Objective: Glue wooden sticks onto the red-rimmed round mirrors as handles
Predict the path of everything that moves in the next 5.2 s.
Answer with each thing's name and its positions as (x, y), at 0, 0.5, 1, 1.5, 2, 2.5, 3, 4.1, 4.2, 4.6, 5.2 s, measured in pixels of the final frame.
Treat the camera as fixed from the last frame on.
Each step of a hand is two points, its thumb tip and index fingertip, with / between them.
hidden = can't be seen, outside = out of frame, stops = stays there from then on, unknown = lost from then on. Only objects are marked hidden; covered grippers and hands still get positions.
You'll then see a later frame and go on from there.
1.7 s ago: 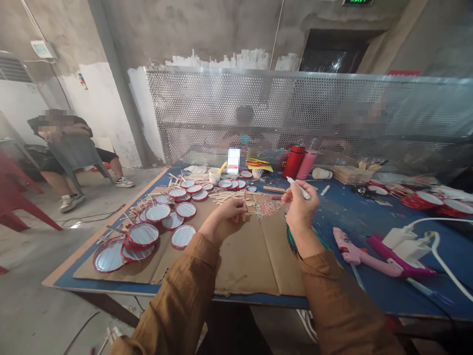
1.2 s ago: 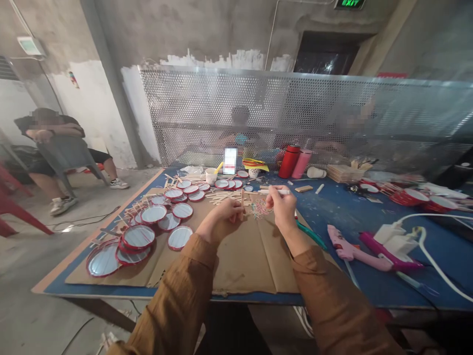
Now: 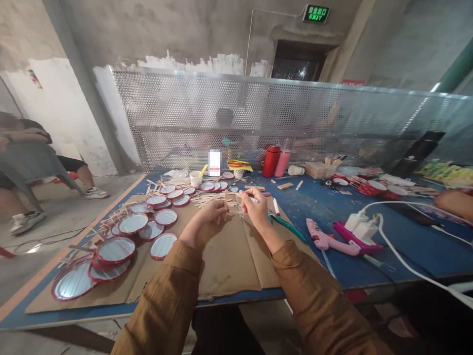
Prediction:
small white glue tube: (251, 199) (246, 203) stops
right hand: (240, 190)/(244, 197) (234, 196)/(236, 203) stops

